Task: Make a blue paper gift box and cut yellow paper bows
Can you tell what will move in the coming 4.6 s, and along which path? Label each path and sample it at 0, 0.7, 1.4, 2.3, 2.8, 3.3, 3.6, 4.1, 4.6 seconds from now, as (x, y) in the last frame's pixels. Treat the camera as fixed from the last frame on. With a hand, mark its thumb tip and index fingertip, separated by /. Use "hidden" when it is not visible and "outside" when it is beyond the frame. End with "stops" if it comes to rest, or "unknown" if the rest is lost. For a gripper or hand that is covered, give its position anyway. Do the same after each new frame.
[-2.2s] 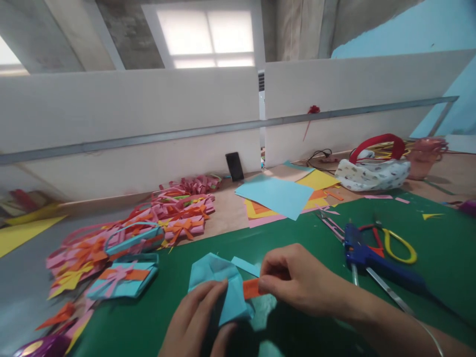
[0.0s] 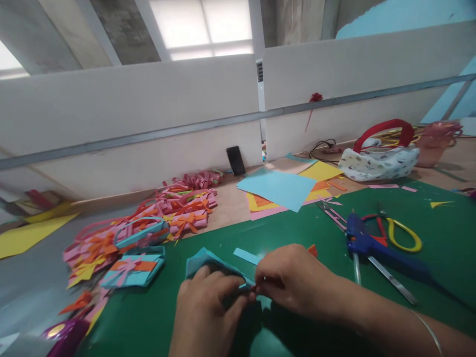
blue folded paper gift box: (216, 268) (219, 261) (238, 269) (245, 276) (238, 271) (231, 265) (230, 263) (232, 263) (222, 271)
orange paper strip: (277, 280) (272, 214) (226, 207) (231, 206) (265, 227) (260, 302) (255, 300) (249, 300) hidden
left hand: (247, 291)/(251, 290) (251, 263)/(248, 261) (246, 258)/(239, 246) (249, 258)/(248, 249) (251, 257)/(258, 269) (245, 254)/(253, 273) (245, 254)/(254, 269) (250, 260)/(255, 274) (255, 268)/(261, 276)
right hand: (260, 285)/(261, 295) (256, 258)/(254, 253) (253, 261)/(253, 261) (250, 254)/(246, 224) (255, 258)/(249, 261) (259, 261)/(240, 264) (262, 261)/(244, 269) (262, 261)/(255, 266) (259, 257)/(260, 267)

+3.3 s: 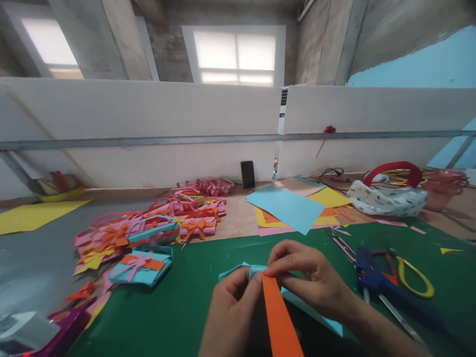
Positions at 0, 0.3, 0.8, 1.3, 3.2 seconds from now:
blue folded paper gift box: (251, 276) (251, 273) (252, 274) (240, 281) (264, 269)
orange paper strip: (279, 317) (274, 315) (267, 315) hidden (255, 277)
left hand: (267, 267)/(270, 287) (267, 267)/(271, 284) (270, 274)/(272, 289) (273, 283)/(277, 293) (248, 287)/(224, 260)
right hand: (277, 277)/(262, 276) (280, 277)/(266, 282) (279, 277)/(275, 281) (277, 273)/(279, 283) (251, 299)/(251, 295)

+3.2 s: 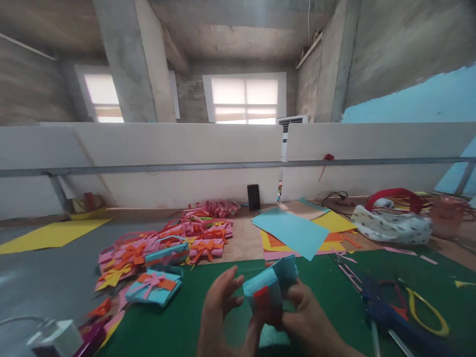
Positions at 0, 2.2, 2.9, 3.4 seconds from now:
blue folded paper gift box: (269, 288) hidden outside outside
orange paper strip: (262, 295) hidden outside outside
red-handled scissors: (394, 297) (345, 326) outside outside
right hand: (258, 315)/(258, 313) outside/(303, 315) outside outside

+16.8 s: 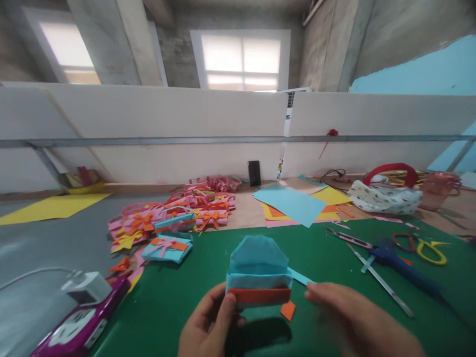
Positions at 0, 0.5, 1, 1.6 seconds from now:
blue folded paper gift box: (259, 275) (239, 298) (234, 290) (234, 290)
orange paper strip: (259, 296) (226, 304) (220, 292) (220, 292)
blue hot glue gun: (398, 264) (398, 264) (392, 259) (400, 319)
left hand: (228, 290)/(235, 282) (214, 270)/(214, 265) (320, 335)/(310, 283) (336, 338)/(324, 296)

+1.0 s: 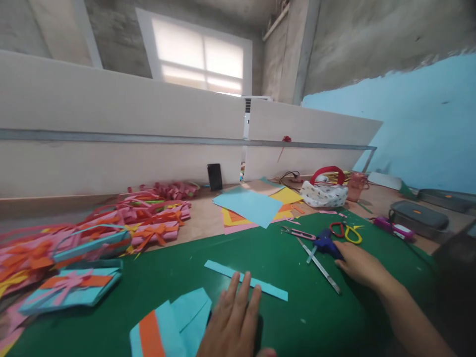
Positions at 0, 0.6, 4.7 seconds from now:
blue folded paper gift box: (173, 325) (173, 325) outside
orange paper strip: (151, 335) (151, 335) outside
blue hot glue gun: (329, 246) (330, 299) (317, 267)
left hand: (269, 342)/(261, 288) (282, 339)/(275, 297) outside/(189, 352)
right hand: (340, 256)/(330, 245) (335, 324)/(333, 314) unknown

